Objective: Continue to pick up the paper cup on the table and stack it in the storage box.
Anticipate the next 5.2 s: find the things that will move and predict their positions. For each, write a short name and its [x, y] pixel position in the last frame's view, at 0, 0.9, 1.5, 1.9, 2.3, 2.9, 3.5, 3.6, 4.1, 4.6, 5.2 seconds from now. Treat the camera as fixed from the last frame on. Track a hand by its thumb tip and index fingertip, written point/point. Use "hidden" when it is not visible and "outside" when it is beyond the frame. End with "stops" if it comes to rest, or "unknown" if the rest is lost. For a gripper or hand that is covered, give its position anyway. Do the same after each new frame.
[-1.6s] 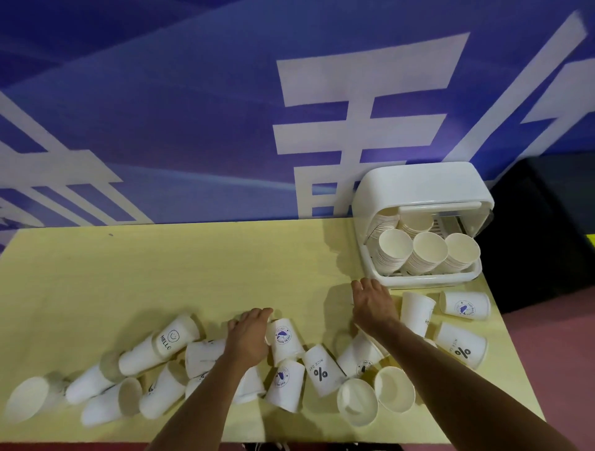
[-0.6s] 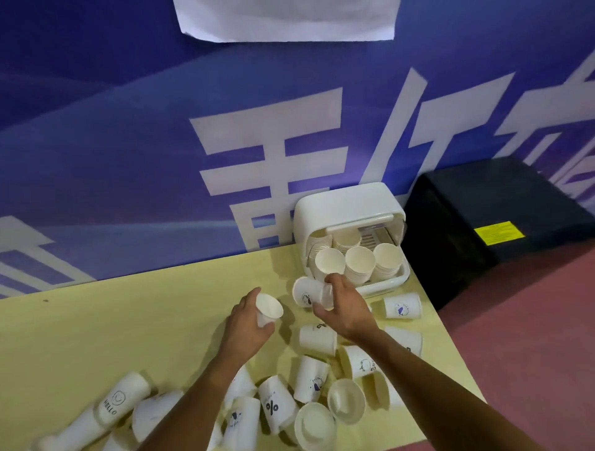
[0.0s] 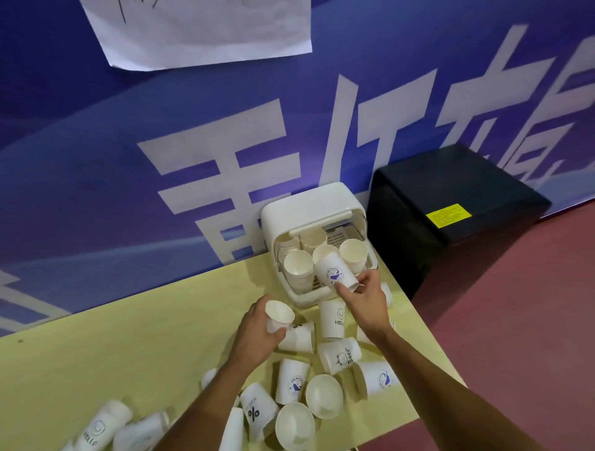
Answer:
white paper cup with % mark: [278, 316] [281, 307] [293, 301] [306, 282] [343, 261] [357, 239] hidden hidden hidden hidden hidden
white paper cup with blue logo: [336, 272] [365, 237] [360, 249] [359, 245] [359, 245] hidden hidden hidden hidden hidden hidden
stack of white paper cups: [353, 255] [353, 255] [353, 255] [353, 255] [353, 255] [353, 255] [351, 251] [351, 251] [341, 237] stops
left hand: [286, 329]/[269, 296] [290, 318]/[273, 286] [303, 311]/[282, 283] [314, 290]/[293, 263] [317, 293]/[296, 270] [298, 317]/[293, 302] [299, 323]/[295, 308] [296, 324]/[293, 310] [287, 327]/[284, 313] [283, 327]/[279, 312] [218, 339]/[210, 324]
right hand: [335, 284]/[357, 283] [353, 256]/[370, 238] [348, 258]/[364, 237] [316, 303]/[321, 274] [336, 280]/[351, 246] [351, 254]/[372, 224] [343, 266]/[360, 235] [342, 264]/[359, 235] [331, 245]/[347, 221] [343, 255]/[354, 227] [241, 313]/[247, 281]

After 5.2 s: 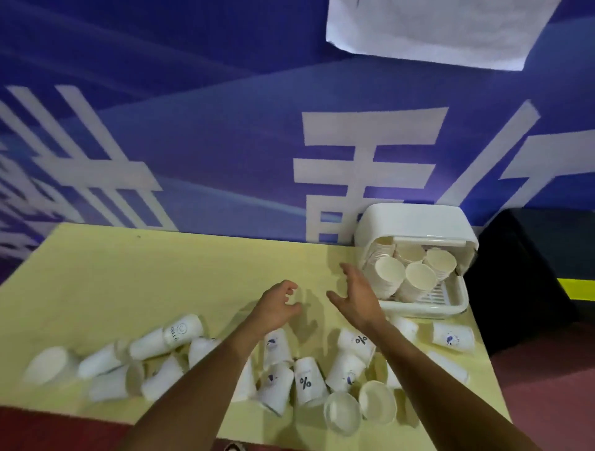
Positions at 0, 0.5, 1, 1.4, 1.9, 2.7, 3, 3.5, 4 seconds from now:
white HELLO smiley paper cup: [182, 330] [182, 330] [192, 328] [196, 331] [215, 305] [412, 303] [462, 297] [440, 286] [438, 290]
white paper cup: [149, 345] [140, 342] [133, 340] [141, 336] [157, 310] [339, 287] [388, 295] [386, 299] [387, 300]
left hand: [300, 304]/[295, 288] [162, 336]/[157, 320] [147, 352]/[151, 325] [151, 351]/[161, 323] [171, 325]/[164, 299] [340, 303]/[333, 276] [386, 312]/[376, 282] [382, 314]/[371, 286] [384, 316]/[374, 288]
right hand: [328, 292]/[341, 266] [215, 326]/[225, 300] [186, 339]/[190, 310] [193, 344]/[192, 319] [204, 316]/[218, 292] [401, 307]/[430, 295] [451, 304]/[476, 290] [441, 297]/[456, 274] [440, 297]/[450, 283]

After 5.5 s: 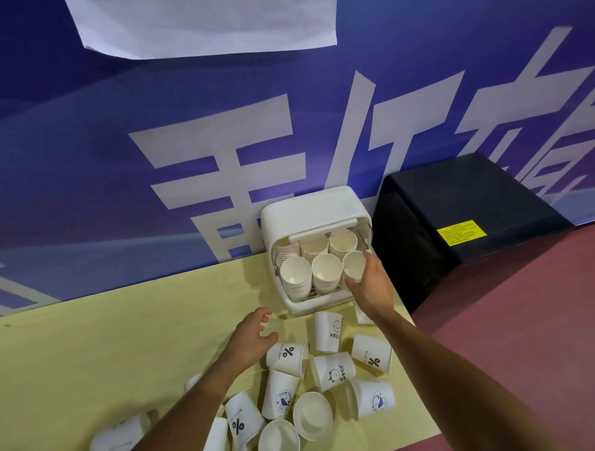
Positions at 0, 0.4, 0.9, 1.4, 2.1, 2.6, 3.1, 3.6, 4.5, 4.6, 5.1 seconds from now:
white paper cup: outside outside outside outside outside outside outside [16, 428] [315, 290] [333, 281] [354, 261]
white paper cup: outside outside outside outside outside outside outside outside [243, 304] [257, 302] [269, 302]
left hand: [277, 333]/[272, 312] [269, 337]/[263, 316] [199, 354]/[191, 333] [65, 427]/[54, 406] outside outside outside outside [252, 317]/[240, 281] [266, 315]/[254, 279] [278, 314]/[269, 279]
right hand: [346, 277]/[365, 251] [345, 276]/[350, 260] [262, 301]/[269, 282] [143, 365]/[149, 337] outside outside outside [17, 442]/[45, 388] [302, 301]/[327, 268] [322, 293]/[347, 263] [343, 274]/[365, 246]

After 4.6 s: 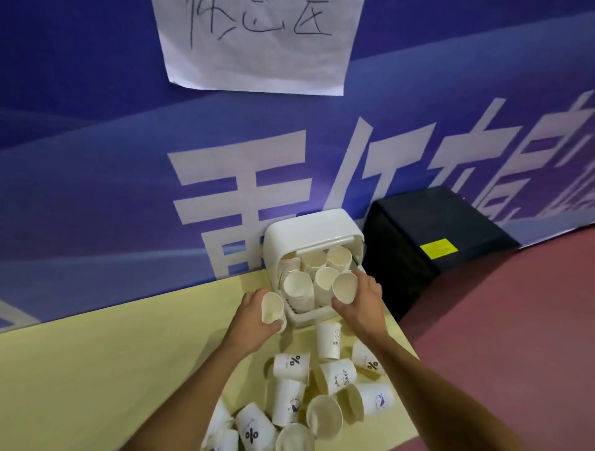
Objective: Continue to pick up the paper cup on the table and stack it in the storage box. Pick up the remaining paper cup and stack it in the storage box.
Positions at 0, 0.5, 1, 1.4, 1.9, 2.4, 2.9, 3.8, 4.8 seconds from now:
white paper cup: [344, 287] [358, 271] [361, 271] [354, 280] [360, 281] [360, 281] [360, 281] hidden hidden
white paper cup: [272, 310] [282, 311] [279, 317] [276, 321] [285, 305] [319, 302] [363, 271] [352, 283] [352, 283]
white paper cup with blue logo: [219, 418] [219, 418] [219, 418] [219, 418] [219, 418] [219, 418] [219, 418] [219, 418] [215, 406]
left hand: [282, 321]/[268, 289] [291, 321]/[281, 289] [290, 327]/[276, 295] [288, 330]/[274, 299] [299, 312]/[279, 285] [329, 317]/[307, 285] [298, 328]/[286, 307] [275, 357]/[262, 335] [197, 434]/[224, 395]
right hand: [333, 299]/[352, 273] [346, 284]/[364, 260] [353, 283]/[368, 262] [345, 291]/[355, 269] [298, 325]/[303, 292] [324, 319]/[328, 294] [355, 285]/[373, 261] [318, 319]/[326, 293] [242, 435]/[254, 405]

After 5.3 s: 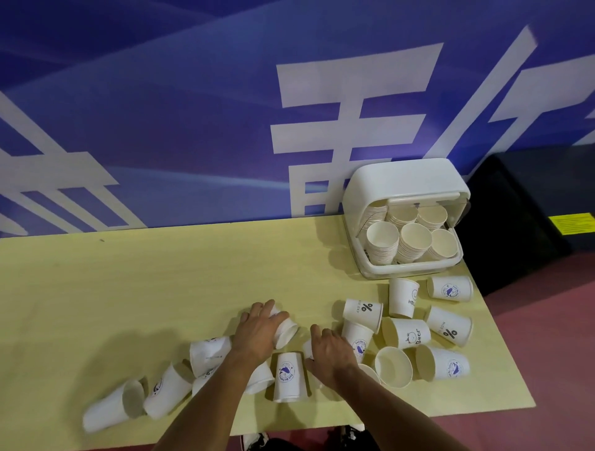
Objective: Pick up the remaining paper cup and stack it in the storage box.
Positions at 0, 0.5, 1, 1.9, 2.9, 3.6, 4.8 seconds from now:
white paper cup with % mark: [311, 352] [328, 310] [429, 262] [455, 235] [450, 241] [459, 243] hidden
white paper cup with blue logo: [282, 328] [291, 306] [342, 270] [379, 269] [383, 271] [397, 270] [444, 243]
left hand: [267, 336]/[287, 309] [293, 320]/[284, 297] [349, 286]/[335, 263] [390, 282]/[374, 261] [392, 284]/[378, 262] [390, 296]/[376, 267] [374, 321]/[373, 291]
right hand: [307, 354]/[314, 330] [322, 309]/[340, 285] [422, 267]/[442, 277] [440, 243]/[463, 223] [439, 250]/[447, 236] [396, 270]/[406, 255] [439, 250]/[457, 236]

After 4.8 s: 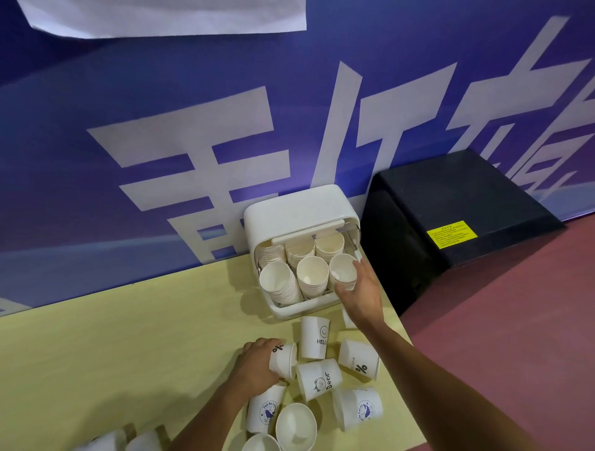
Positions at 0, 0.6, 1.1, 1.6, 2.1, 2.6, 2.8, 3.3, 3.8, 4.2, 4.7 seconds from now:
white paper cup with % mark: [282, 359] [281, 356] [278, 351] [274, 349] [275, 339] [262, 337] [264, 339] [264, 324] [288, 308] [362, 262] [343, 251]
left hand: [281, 373]/[282, 337] [274, 370]/[274, 337] [275, 366]/[269, 335] [270, 364]/[264, 332] [275, 355]/[265, 325] [263, 357]/[256, 330] [266, 357]/[257, 330] [268, 342]/[258, 320] [289, 328]/[277, 301] [288, 338]/[278, 317] [283, 339]/[272, 319]
right hand: [333, 283]/[354, 262] [332, 301]/[341, 282] [336, 297]/[335, 279] [345, 290]/[339, 280] [334, 285]/[334, 272] [307, 287]/[323, 260] [312, 286]/[328, 259] [305, 294]/[311, 282] [282, 311]/[301, 283] [350, 269]/[382, 246] [339, 262]/[355, 232]

